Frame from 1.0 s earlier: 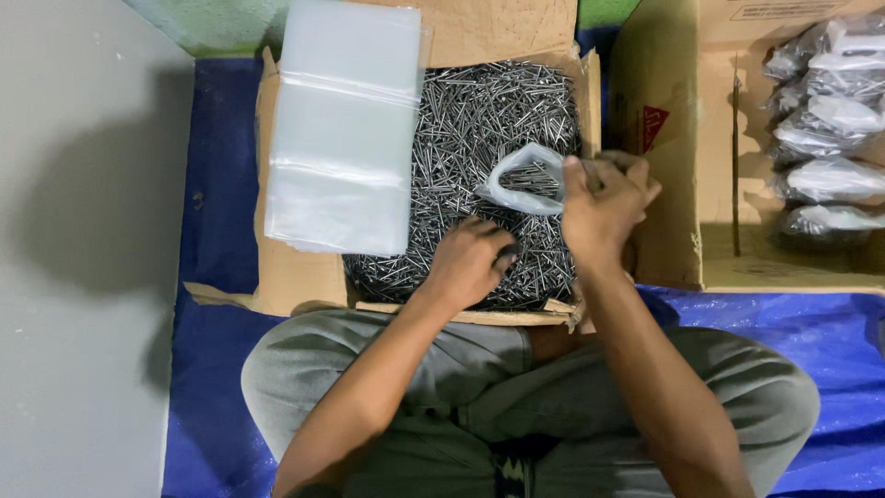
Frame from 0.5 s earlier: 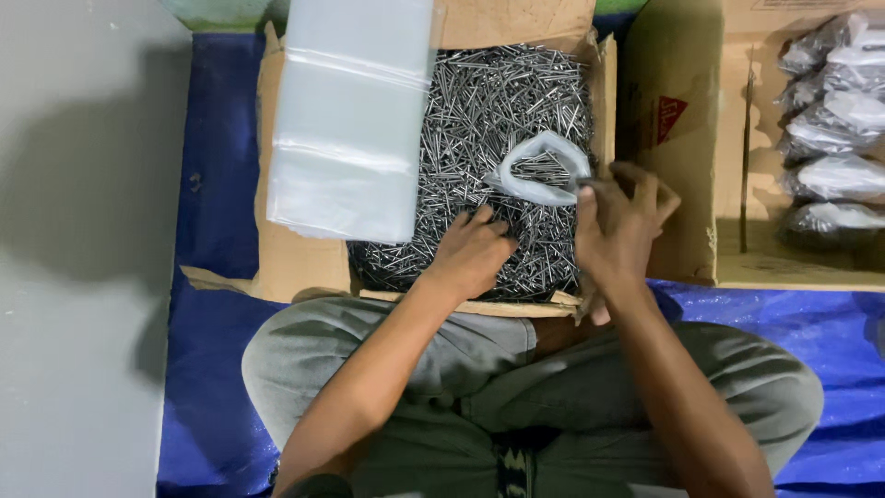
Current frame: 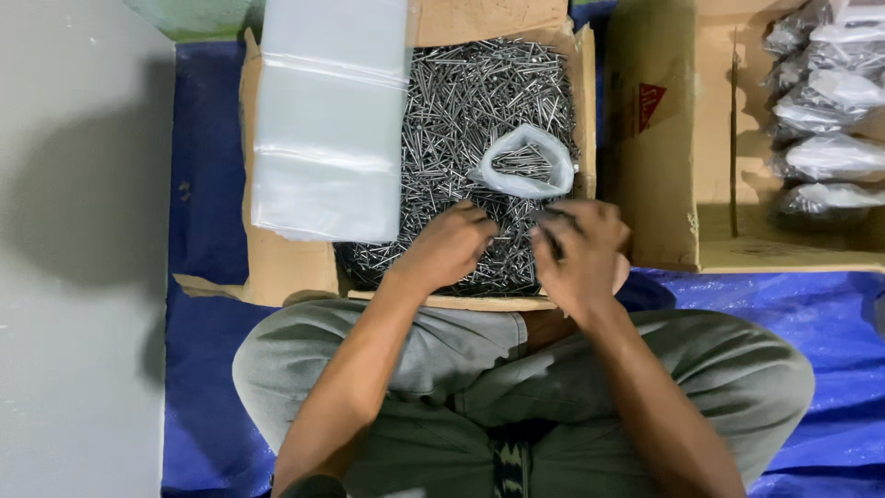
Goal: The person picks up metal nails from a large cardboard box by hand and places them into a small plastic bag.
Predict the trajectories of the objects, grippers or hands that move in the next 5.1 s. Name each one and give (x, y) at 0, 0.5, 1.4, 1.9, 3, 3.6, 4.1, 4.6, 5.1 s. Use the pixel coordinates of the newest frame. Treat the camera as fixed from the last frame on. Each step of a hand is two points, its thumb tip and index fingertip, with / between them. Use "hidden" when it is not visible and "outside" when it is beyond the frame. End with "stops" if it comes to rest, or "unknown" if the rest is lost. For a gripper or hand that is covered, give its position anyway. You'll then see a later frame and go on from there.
small bunch of metal nails: hidden (506, 241) (514, 166) hidden hidden hidden hidden hidden hidden
small bunch of metal nails: hidden hidden hidden hidden (504, 233) (524, 162) hidden hidden hidden
left hand: (483, 246)/(490, 245) (488, 257)/(494, 241) (457, 263)/(476, 238) (474, 243)/(477, 244) (508, 221)/(502, 201) (493, 244)/(501, 238) (490, 265)/(498, 239) (477, 266)/(498, 245) (505, 245)/(507, 243)
right hand: (536, 229)/(541, 227) (525, 246)/(528, 245) (524, 179)/(519, 174) (547, 223)/(548, 224) (506, 244)/(503, 248) (536, 175)/(538, 164) (547, 202)/(556, 193) (543, 222)/(543, 223) (524, 241)/(526, 234)

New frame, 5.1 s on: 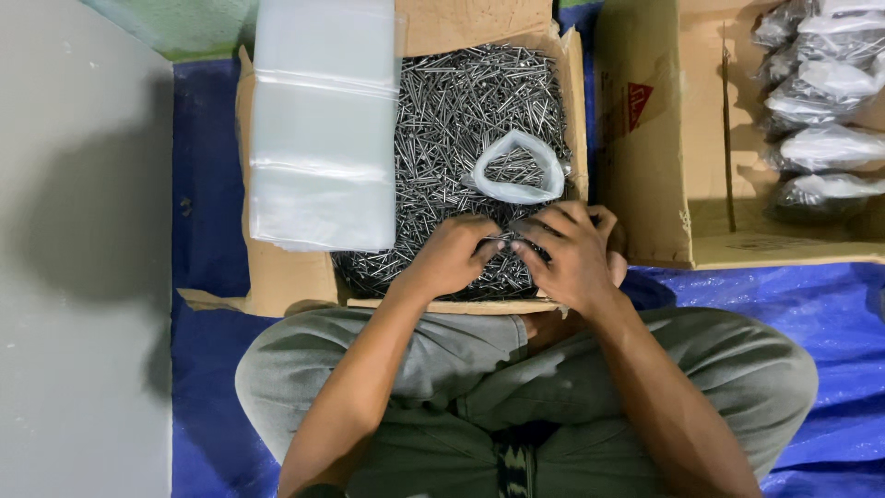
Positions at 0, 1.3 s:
small bunch of metal nails: (503, 239) (509, 169)
right hand: (517, 243)/(519, 237) (517, 184)/(519, 165)

